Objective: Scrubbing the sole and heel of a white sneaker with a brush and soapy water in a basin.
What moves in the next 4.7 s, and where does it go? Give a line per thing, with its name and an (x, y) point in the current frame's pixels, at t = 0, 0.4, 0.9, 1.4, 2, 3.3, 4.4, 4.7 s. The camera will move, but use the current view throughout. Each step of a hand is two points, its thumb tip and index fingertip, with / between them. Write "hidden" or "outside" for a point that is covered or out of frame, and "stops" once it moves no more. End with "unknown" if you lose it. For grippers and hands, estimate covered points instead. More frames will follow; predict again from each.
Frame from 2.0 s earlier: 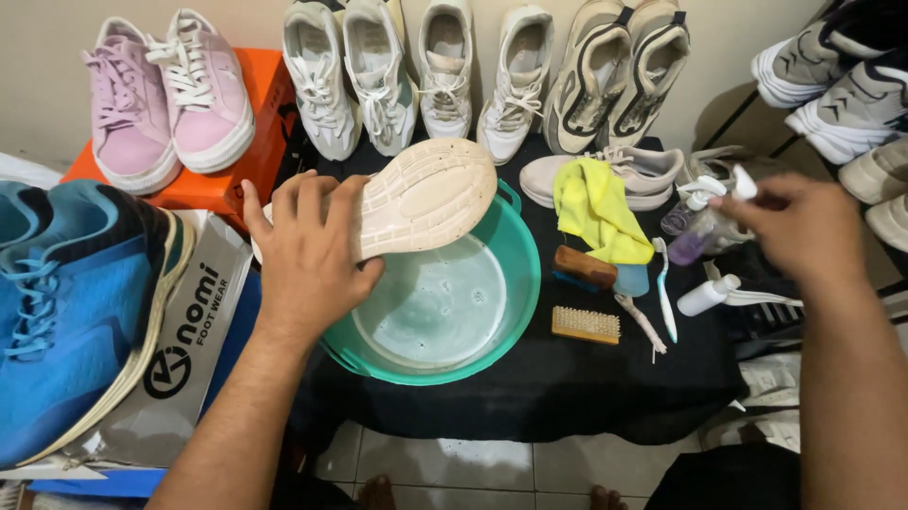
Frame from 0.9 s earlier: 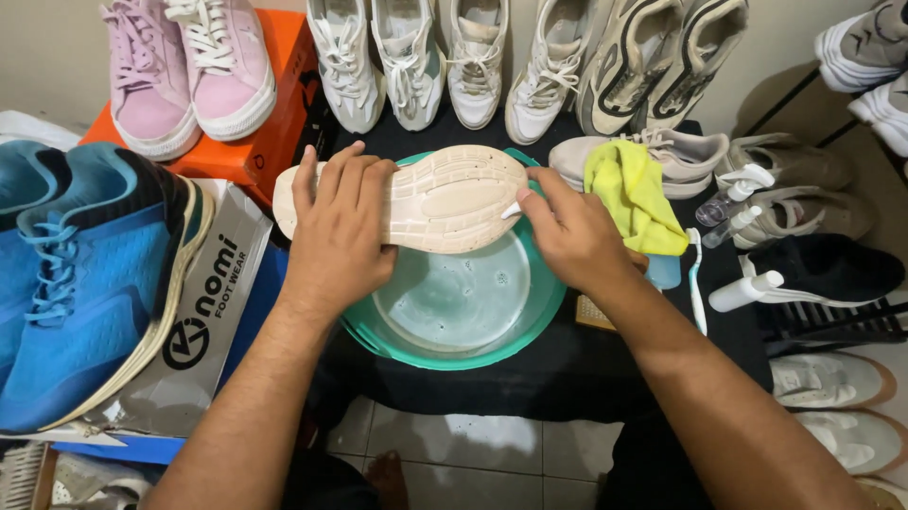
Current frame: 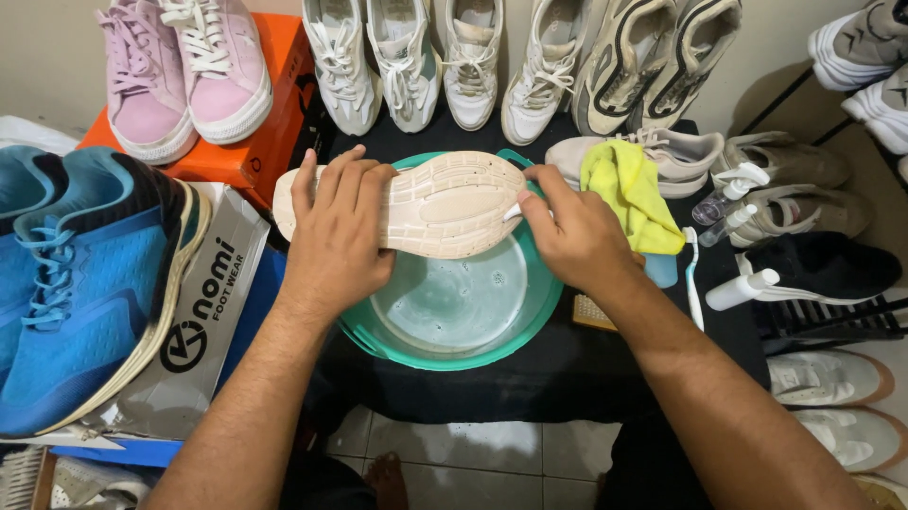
purple spray bottle: (546, 234) (554, 223) (563, 210) (615, 226) (712, 243) (730, 260) stops
light wooden scrub brush with white bristles: (590, 313) (590, 313) (590, 313) (590, 313) (590, 313) (589, 292) (465, 271) (465, 286)
left hand: (378, 236)/(393, 175) (378, 238)/(398, 176) (382, 237)/(406, 178) (373, 235)/(398, 170) (389, 228)/(389, 160) (397, 218)/(396, 162) (390, 226)/(386, 153) (391, 231)/(389, 152)
right hand: (531, 196)/(524, 183) (543, 183)/(534, 171) (557, 171)/(538, 162) (614, 145)/(599, 131) (727, 205)/(729, 215) (592, 320)/(586, 278) (478, 279)/(465, 256) (477, 294)/(461, 265)

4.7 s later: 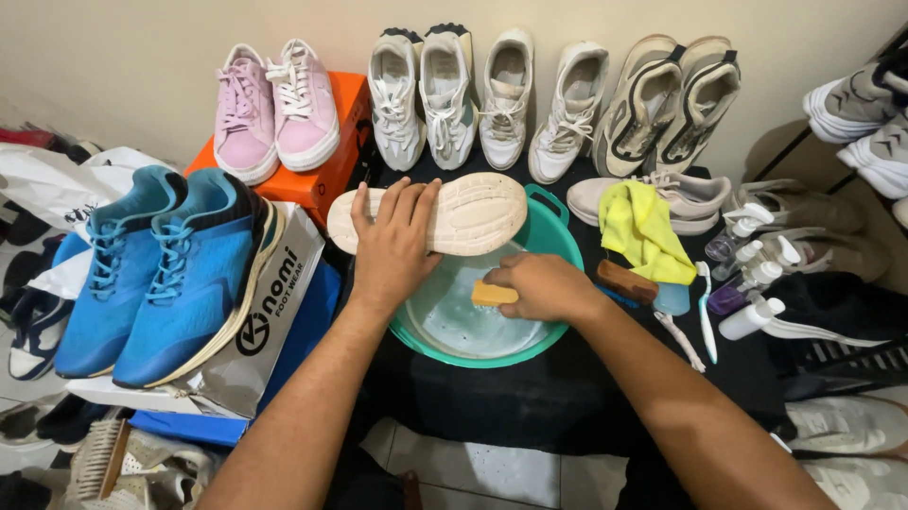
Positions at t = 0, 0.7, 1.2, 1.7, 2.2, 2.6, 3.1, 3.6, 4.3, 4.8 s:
white sneaker with cream sole: (437, 217) (429, 228) (416, 229) (419, 235) (419, 235) (421, 238) (426, 240) stops
light wooden scrub brush with white bristles: (495, 295) (504, 281) (517, 253) (514, 246) (531, 222) (530, 226) (519, 237) (533, 217) (522, 218) (523, 228)
left hand: (431, 250)/(436, 183) (429, 253)/(432, 192) (425, 260)/(440, 175) (432, 236)/(437, 184) (430, 233)/(436, 186) (431, 233)/(442, 189) (434, 236)/(454, 195) (441, 232)/(458, 198) (449, 235)/(466, 202) (450, 237)/(469, 206)
right hand: (503, 310)/(490, 284) (503, 306)/(501, 269) (517, 269)/(528, 241) (504, 259)/(520, 236) (525, 233)/(543, 215) (519, 244)/(537, 216) (506, 254)/(521, 232) (524, 236)/(541, 212) (509, 233)/(532, 208) (508, 242)/(528, 216)

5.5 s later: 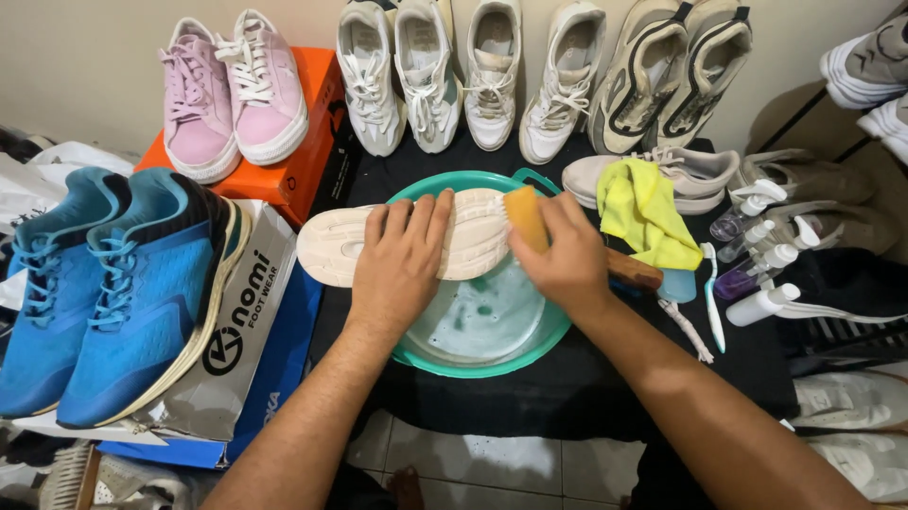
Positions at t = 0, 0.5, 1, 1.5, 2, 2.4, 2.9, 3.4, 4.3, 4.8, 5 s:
light wooden scrub brush with white bristles: (525, 220) (505, 258) (497, 269) (523, 236) (529, 227) (520, 231) (522, 225) (513, 229) (523, 226) (512, 235) (515, 228)
left hand: (431, 227)/(448, 192) (411, 230)/(437, 185) (408, 240)/(432, 182) (436, 247)/(425, 179) (439, 244)/(422, 182) stops
right hand: (510, 227)/(533, 205) (494, 270)/(506, 236) (491, 288)/(499, 252) (504, 253)/(522, 227) (517, 238)/(540, 215) (509, 243)/(525, 217) (510, 235)/(531, 209) (500, 239)/(524, 210) (514, 234)/(535, 218) (496, 244)/(520, 214) (501, 233)/(516, 188)

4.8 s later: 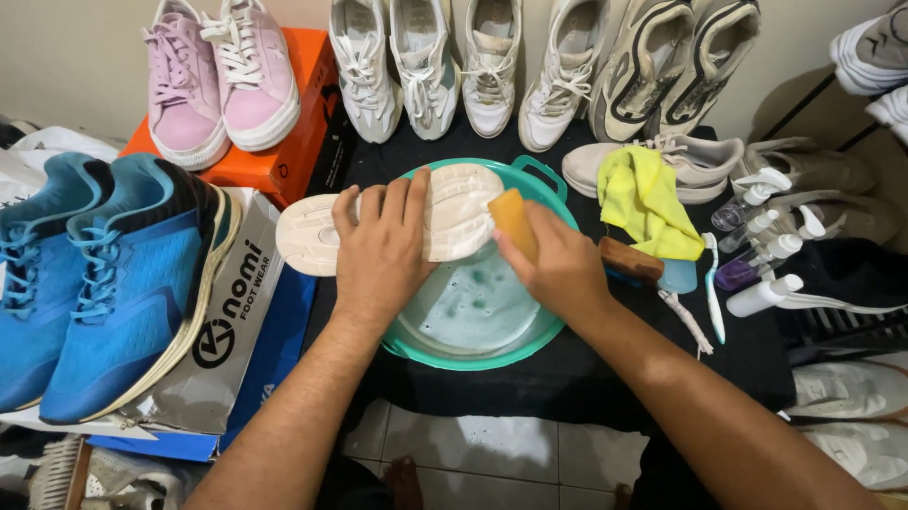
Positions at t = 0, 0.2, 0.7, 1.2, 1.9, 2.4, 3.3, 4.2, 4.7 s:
light wooden scrub brush with white bristles: (512, 225) (516, 218) (509, 219) (502, 225) (482, 243) (475, 246) (463, 251) (471, 227) (494, 209)
right hand: (496, 235)/(521, 204) (502, 224)/(517, 177) (498, 237)/(509, 209) (490, 246)/(499, 220) (473, 269)/(459, 232) (472, 277)/(447, 246) (455, 287)/(428, 250) (457, 260)/(442, 219) (492, 217)/(486, 172)

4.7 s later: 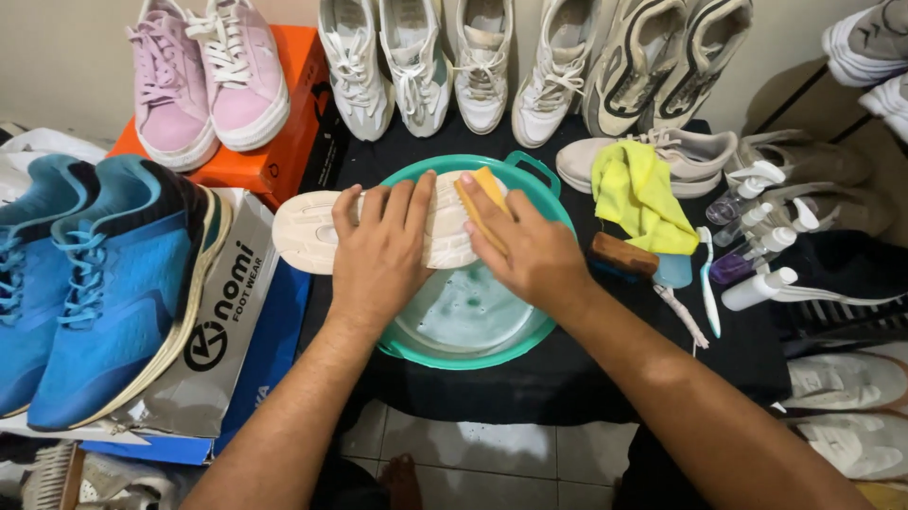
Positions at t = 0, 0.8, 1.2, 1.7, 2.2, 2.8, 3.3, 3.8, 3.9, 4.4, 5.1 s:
light wooden scrub brush with white bristles: (487, 205) (499, 228) (509, 190) (510, 187) (516, 223) (511, 184) (490, 249) (500, 209) (460, 258) (523, 207) (495, 211)
left hand: (412, 222)/(429, 175) (407, 220)/(419, 172) (421, 232)/(444, 183) (427, 231)/(443, 181) (418, 225)/(428, 172) (428, 231)/(445, 182) (416, 224)/(424, 173) (433, 223)/(417, 169) (435, 223)/(417, 166) (424, 221)/(408, 159) (428, 215)/(412, 163)
right hand: (485, 214)/(478, 168) (490, 244)/(479, 202) (497, 203)/(490, 159) (500, 205)/(498, 158) (503, 237)/(492, 193) (501, 196)/(493, 150) (476, 275)/(466, 225) (495, 230)/(497, 183) (456, 291)/(448, 263) (508, 216)/(512, 172) (480, 236)/(478, 190)

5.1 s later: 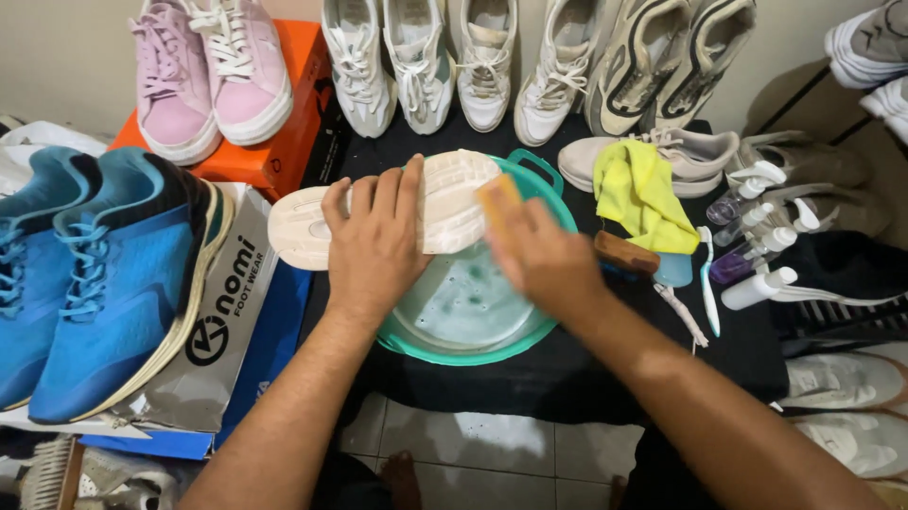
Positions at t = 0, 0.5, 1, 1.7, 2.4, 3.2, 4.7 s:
light wooden scrub brush with white bristles: (499, 208) (506, 201) (518, 181) (533, 196) (533, 201) (500, 238) (499, 202)
left hand: (432, 212)/(416, 160) (428, 216)/(418, 162) (434, 218)/(422, 162) (441, 227)/(431, 161) (443, 224)/(430, 156) (425, 211)/(398, 147) (406, 225)/(388, 151)
right hand: (484, 234)/(483, 187) (493, 224)/(495, 179) (510, 197)/(513, 147) (531, 204)/(537, 149) (530, 211)/(537, 154) (488, 264)/(490, 204) (489, 224)/(480, 178)

